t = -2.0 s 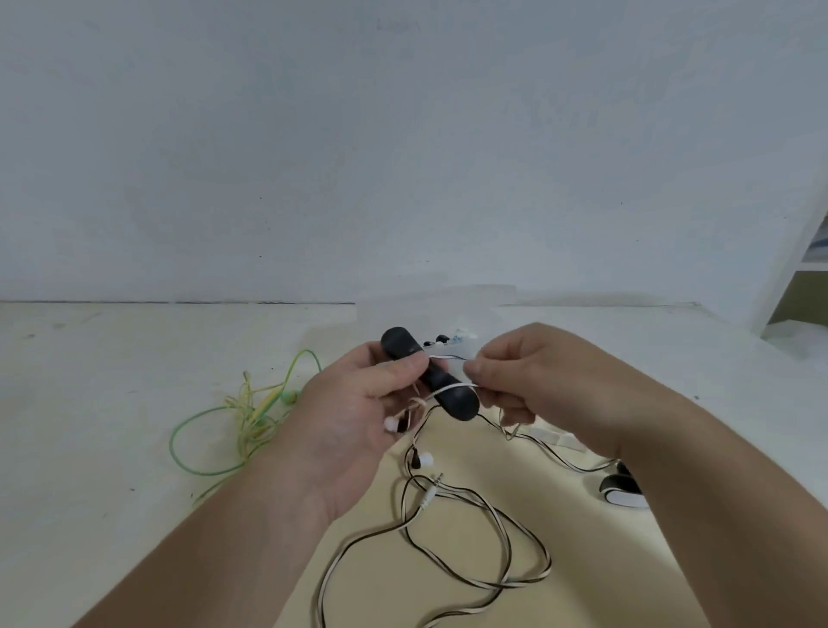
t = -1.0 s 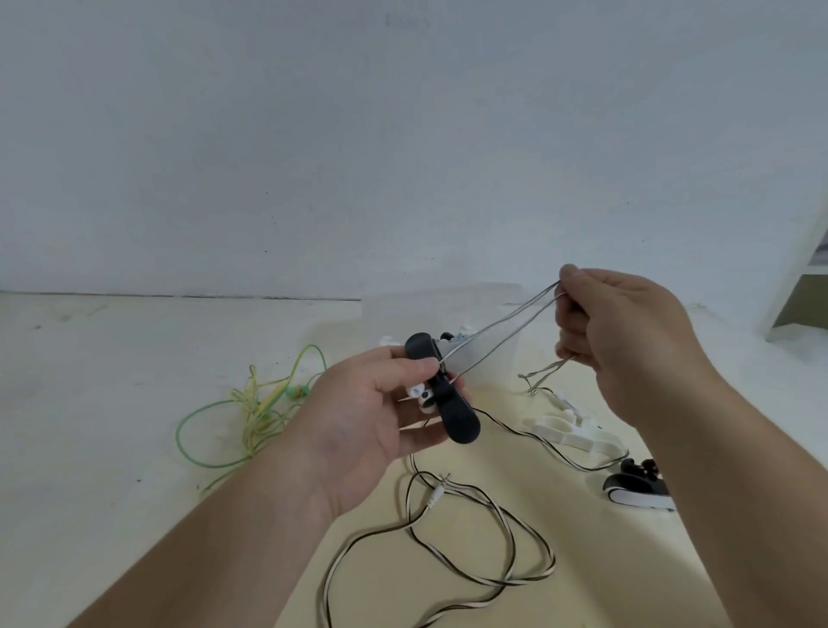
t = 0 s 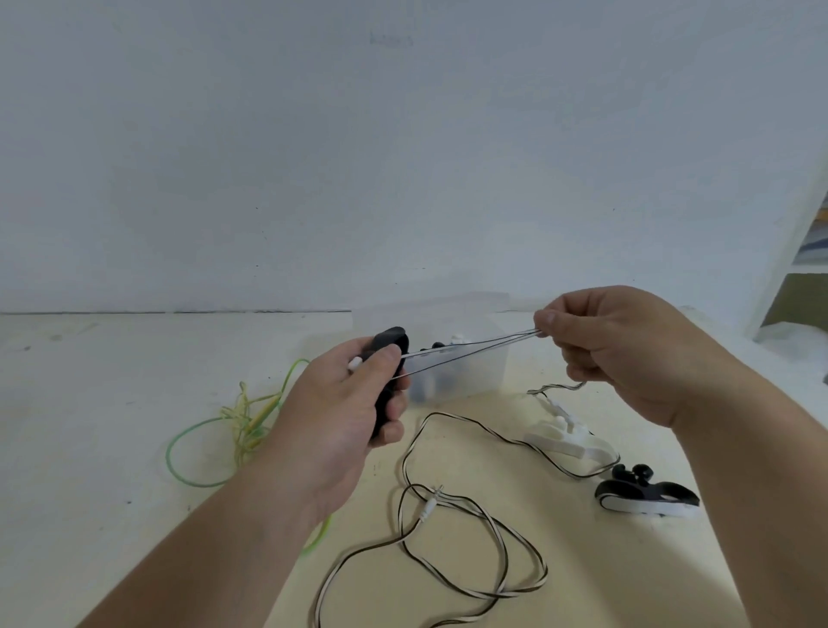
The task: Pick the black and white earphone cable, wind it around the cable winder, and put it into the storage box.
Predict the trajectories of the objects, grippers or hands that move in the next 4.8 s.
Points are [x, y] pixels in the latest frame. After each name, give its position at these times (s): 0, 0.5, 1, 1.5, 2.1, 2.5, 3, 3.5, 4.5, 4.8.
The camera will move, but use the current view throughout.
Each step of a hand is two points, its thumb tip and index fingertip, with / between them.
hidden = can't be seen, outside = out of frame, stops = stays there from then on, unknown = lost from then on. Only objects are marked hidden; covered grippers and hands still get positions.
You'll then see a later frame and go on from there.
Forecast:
black cable winder: [384, 375] [419, 365] [425, 385] [442, 374] [451, 369] [451, 377] [437, 389] [444, 404] [393, 353] [439, 396]
left hand: [396, 353]/[408, 347] [432, 366]/[450, 349] [420, 366]/[424, 341] [432, 382]/[423, 334] [424, 364]/[430, 362] [422, 355]/[432, 369] [439, 364]/[434, 365] [439, 378]/[459, 375] [378, 336]/[392, 333] [430, 381]/[446, 372]
right hand: [534, 318]/[541, 341] [423, 396]/[409, 414] [457, 336]/[466, 370] [478, 311]/[453, 353] [488, 306]/[464, 341] [485, 311]/[467, 353] [469, 323]/[456, 364] [502, 305]/[527, 337] [424, 402]/[417, 452] [454, 354]/[465, 398]

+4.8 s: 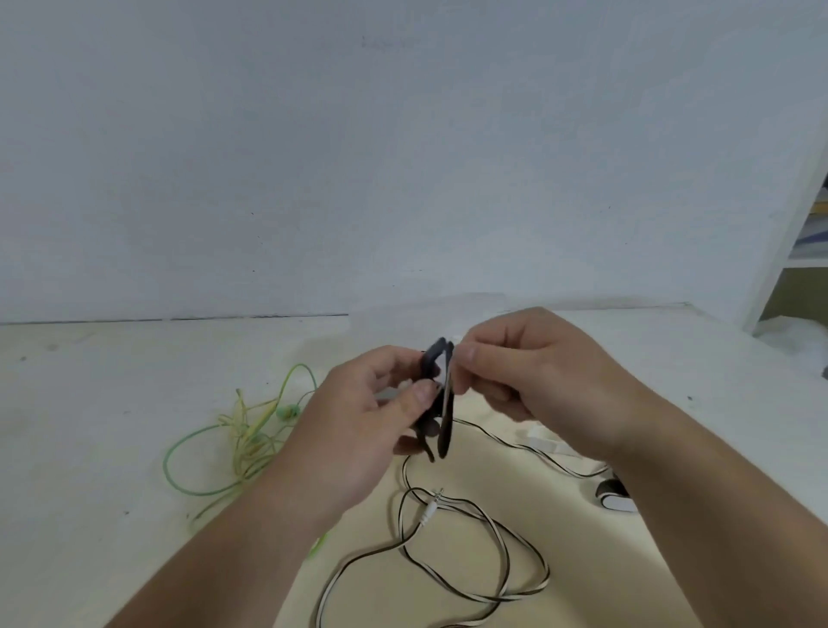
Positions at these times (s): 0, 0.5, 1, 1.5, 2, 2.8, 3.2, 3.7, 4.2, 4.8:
black cable winder: [437, 399] [454, 414] [391, 353] [459, 415] [391, 351] [451, 419] [436, 365] [393, 361] [444, 401] [439, 382]
left hand: [428, 384]/[444, 374] [446, 398]/[464, 386] [381, 338]/[392, 332] [449, 396]/[469, 385] [375, 332]/[392, 328] [449, 396]/[465, 384] [420, 357]/[436, 348] [390, 352]/[396, 342] [441, 385]/[460, 373] [429, 369]/[447, 361]
right hand: [450, 356]/[463, 400] [475, 314]/[487, 351] [430, 408]/[432, 456] [476, 328]/[489, 358] [429, 396]/[430, 444] [472, 337]/[483, 346] [433, 365]/[451, 411] [419, 419]/[454, 436] [478, 314]/[475, 348] [442, 360]/[454, 410]

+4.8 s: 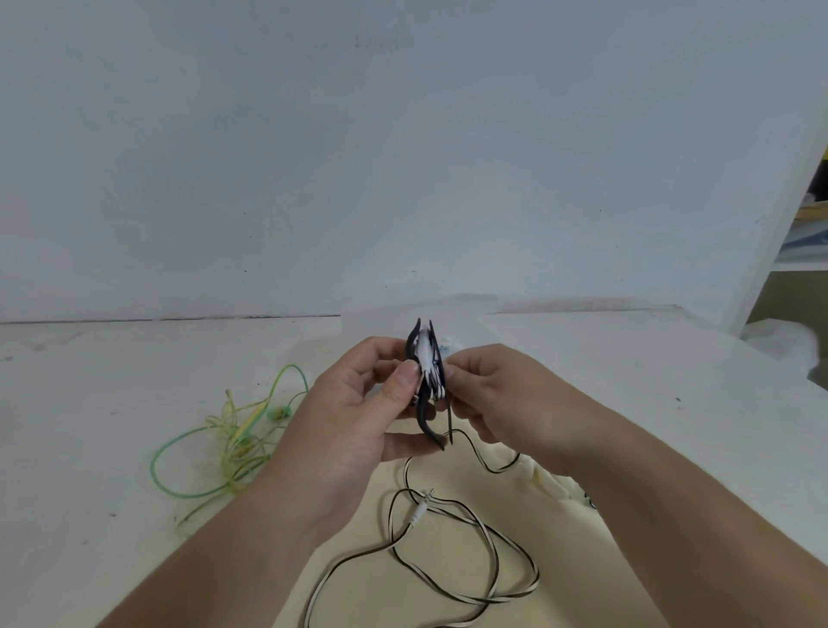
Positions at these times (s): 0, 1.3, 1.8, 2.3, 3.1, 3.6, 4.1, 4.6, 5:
black cable winder: [430, 383] [436, 420] [417, 378] [395, 383] [426, 383] [401, 387] [436, 417] [391, 364] [414, 407]
black and white earphone cable: [455, 505] [494, 496] [489, 485] [498, 475] [484, 483] [486, 491] [479, 490] [470, 492] [488, 478]
left hand: [420, 370]/[438, 362] [427, 398]/[444, 398] [403, 367]/[424, 358] [387, 368]/[399, 369] [410, 370]/[432, 359] [388, 371]/[405, 369] [426, 396]/[450, 387] [376, 349]/[400, 348] [409, 391]/[426, 386]
right hand: [434, 361]/[445, 411] [459, 343]/[469, 364] [439, 384]/[443, 427] [413, 416]/[427, 457] [436, 375]/[443, 420] [426, 383]/[430, 419] [444, 338]/[465, 381] [407, 406]/[411, 455] [432, 369]/[442, 399]

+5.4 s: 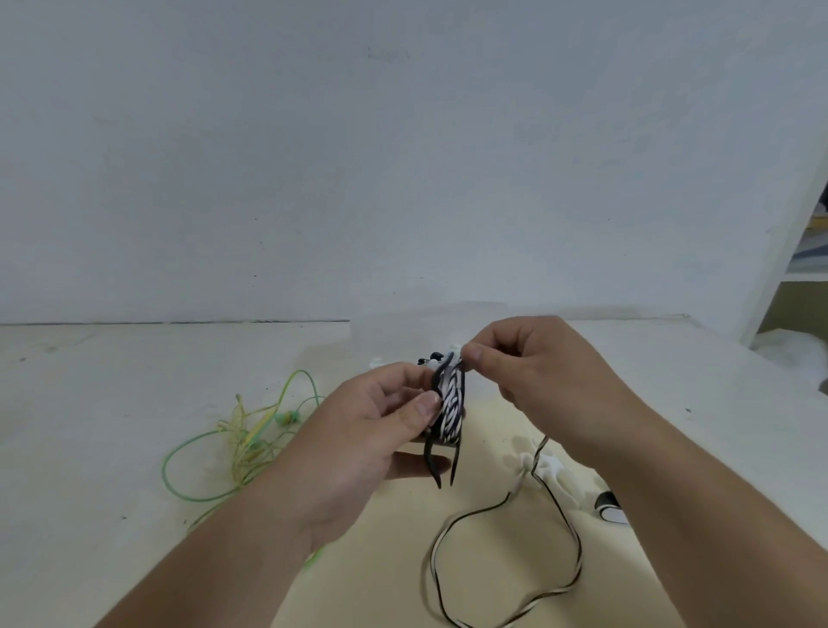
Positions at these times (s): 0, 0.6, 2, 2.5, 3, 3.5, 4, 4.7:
black cable winder: [445, 417] [403, 373] [397, 365] [439, 419] [440, 392] [380, 365] [404, 389] [448, 402]
black and white earphone cable: [505, 496] [490, 505] [403, 368] [450, 411] [442, 386] [381, 357] [413, 384] [450, 394]
left hand: [437, 399]/[457, 389] [391, 358]/[413, 351] [382, 350]/[406, 343] [431, 400]/[448, 397] [436, 372]/[449, 363] [365, 349]/[389, 350] [400, 372]/[404, 371] [436, 391]/[451, 378]
right hand: [466, 347]/[470, 380] [424, 438]/[429, 484] [423, 428]/[421, 479] [476, 348]/[484, 388] [451, 373]/[462, 419] [417, 425]/[426, 472] [427, 415]/[435, 448] [457, 354]/[478, 407]

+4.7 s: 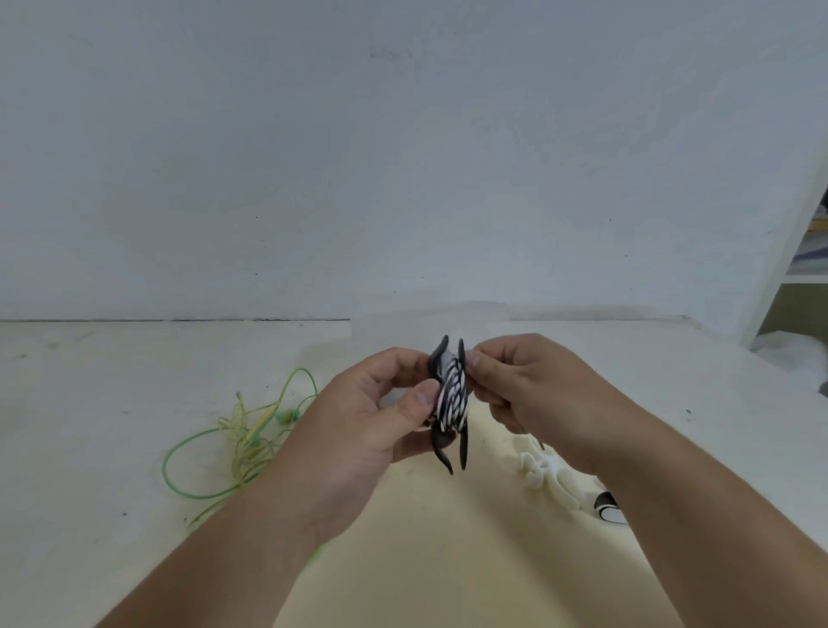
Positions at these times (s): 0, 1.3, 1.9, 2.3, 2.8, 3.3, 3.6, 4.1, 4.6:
black cable winder: [449, 401] [403, 387] [426, 385] [420, 418] [414, 425] [424, 417] [424, 416] [415, 382] [407, 373]
black and white earphone cable: [452, 394] [417, 375] [431, 380] [417, 410] [415, 416] [436, 421] [435, 418] [417, 382] [411, 365]
left hand: [437, 390]/[452, 378] [419, 367]/[407, 366] [438, 394]/[437, 361] [449, 421]/[446, 411] [449, 432]/[451, 430] [430, 389]/[445, 375] [424, 388]/[427, 381] [397, 361]/[424, 348] [401, 367]/[406, 344]
right hand: [458, 354]/[479, 406] [431, 390]/[425, 417] [447, 372]/[445, 382] [420, 405]/[429, 420] [443, 406]/[420, 417] [445, 393]/[409, 406] [441, 398]/[415, 406] [411, 404]/[439, 399] [425, 373]/[437, 391]

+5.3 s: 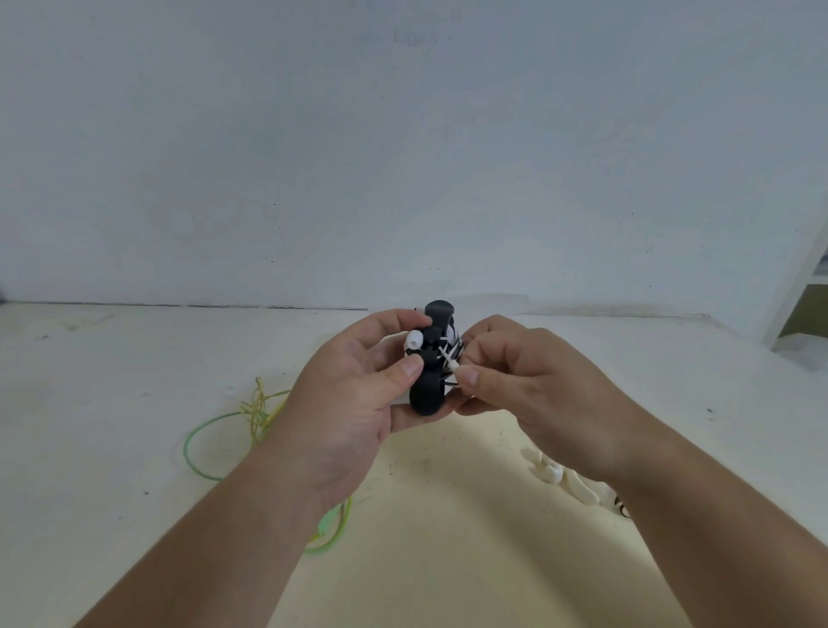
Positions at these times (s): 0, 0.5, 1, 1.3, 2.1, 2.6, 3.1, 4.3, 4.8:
black cable winder: [432, 357] [431, 352] [420, 360] [428, 356] [422, 353] [423, 343] [430, 345] [436, 356] [434, 360]
left hand: [418, 363]/[437, 331] [417, 359]/[437, 324] [417, 340]/[421, 332] [422, 335]/[424, 328] [429, 351]/[425, 324] [423, 355]/[428, 319] [429, 361]/[441, 337] [431, 359]/[447, 335] [427, 373]/[436, 335]
right hand: [458, 368]/[465, 396] [457, 346]/[452, 372] [438, 354]/[446, 372] [445, 344]/[448, 359] [442, 353]/[447, 366] [447, 348]/[450, 367] [448, 355]/[446, 374] [449, 355]/[452, 371] [451, 352]/[451, 355]

